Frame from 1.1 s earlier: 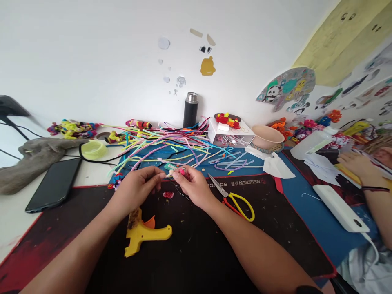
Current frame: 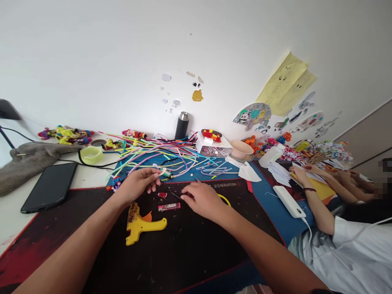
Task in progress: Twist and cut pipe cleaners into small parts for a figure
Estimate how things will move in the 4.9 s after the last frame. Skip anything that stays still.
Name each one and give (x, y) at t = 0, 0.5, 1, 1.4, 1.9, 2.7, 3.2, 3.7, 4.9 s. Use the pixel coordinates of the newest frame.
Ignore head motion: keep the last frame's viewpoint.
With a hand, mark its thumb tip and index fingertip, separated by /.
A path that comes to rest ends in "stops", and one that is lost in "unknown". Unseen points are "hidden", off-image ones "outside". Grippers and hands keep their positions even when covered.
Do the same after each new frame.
red and yellow scissors: (222, 198) (211, 199) (219, 202) (213, 200) (181, 190) (176, 174) (172, 181) stops
small cream bead: (164, 170) (166, 172) (166, 171) (165, 170) (157, 163) (147, 156) (154, 161) hidden hidden
short thin pipe cleaner piece: (160, 173) (162, 175) (162, 174) (162, 173) (154, 167) (144, 160) (150, 163) (154, 167) (158, 169)
left hand: (165, 174)/(163, 176) (167, 176)/(163, 178) (166, 176)/(164, 178) (167, 174)/(160, 178) (157, 166)/(153, 169) (145, 160)/(143, 162) (146, 163)/(147, 164) (151, 166)/(152, 169) (155, 169)/(156, 172)
right hand: (181, 197)/(179, 195) (216, 206)/(213, 198) (215, 199)/(216, 200) (214, 199)/(212, 206) (189, 186)/(181, 196) (188, 164)/(162, 174) (164, 183)/(157, 184) (164, 182)/(158, 183) (162, 186)/(160, 185)

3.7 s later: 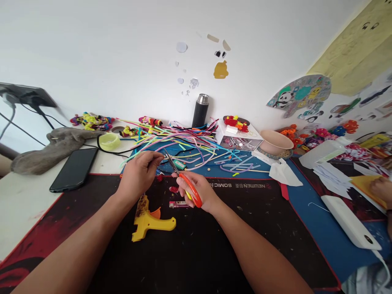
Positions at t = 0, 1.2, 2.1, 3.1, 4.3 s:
red and yellow scissors: (182, 178) (184, 181) (181, 182) (218, 194) (231, 202)
short thin pipe cleaner piece: (165, 158) (169, 161) (169, 161) hidden (183, 163)
left hand: (161, 158)/(163, 160) (165, 161)/(167, 164) (164, 161)/(168, 164) (168, 162)/(171, 166) (188, 162)/(182, 167)
right hand: (173, 179)/(169, 177) (172, 182)/(171, 179) (170, 179)/(178, 187) (212, 197)/(209, 189) (188, 165)/(185, 163)

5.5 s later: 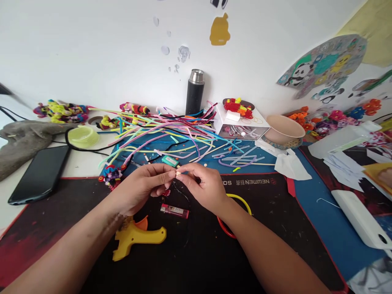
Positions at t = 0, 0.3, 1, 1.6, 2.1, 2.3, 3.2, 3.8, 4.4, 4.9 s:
left hand: (180, 174)/(173, 181) (179, 173)/(173, 183) (181, 176)/(175, 183) (182, 178)/(176, 184) (186, 181)/(184, 179) (184, 179)/(182, 178) (185, 175)/(181, 178) (181, 175)/(182, 174) (182, 176)/(182, 171) (183, 175)/(180, 175)
right hand: (178, 174)/(176, 173) (178, 176)/(176, 175) (176, 180)/(175, 176) (177, 176)/(181, 178) (181, 174)/(183, 183) (182, 172)/(182, 183) (180, 175)/(182, 177) (184, 171)/(179, 178) (184, 171)/(182, 177) (181, 172)/(182, 176)

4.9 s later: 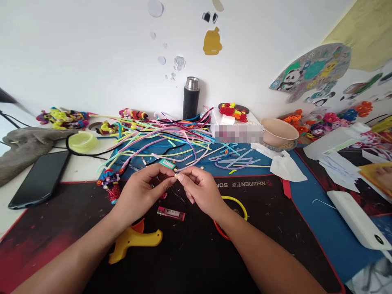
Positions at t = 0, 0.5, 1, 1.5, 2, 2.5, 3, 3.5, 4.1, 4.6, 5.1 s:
small cream bead: (176, 175) (176, 176) (174, 176) (169, 171) (171, 173) (174, 176) (179, 173) (214, 168) (206, 169) stops
left hand: (178, 177)/(175, 178) (177, 179)/(176, 176) (177, 177)/(175, 176) (175, 174)/(170, 173) (174, 175)/(172, 173) (176, 178)/(178, 175) (174, 178)/(177, 170) (170, 177)/(174, 174) stops
right hand: (176, 174)/(178, 178) (176, 175)/(177, 180) (180, 171)/(179, 178) (180, 171)/(189, 186) (172, 184)/(181, 183) (176, 176)/(178, 179) (179, 173)/(183, 176) (213, 166)/(218, 170) (207, 170)/(209, 172) (211, 166)/(211, 168) (207, 170)/(207, 166)

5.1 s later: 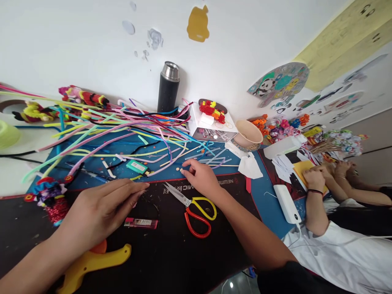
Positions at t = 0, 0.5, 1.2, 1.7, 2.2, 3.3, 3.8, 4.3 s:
left hand: (139, 192)/(147, 190) (140, 193)/(148, 191) (140, 193)/(148, 190) (141, 194)/(149, 190) (143, 197)/(152, 193) (144, 197)/(150, 192) (145, 198)/(151, 193) (146, 199)/(153, 193)

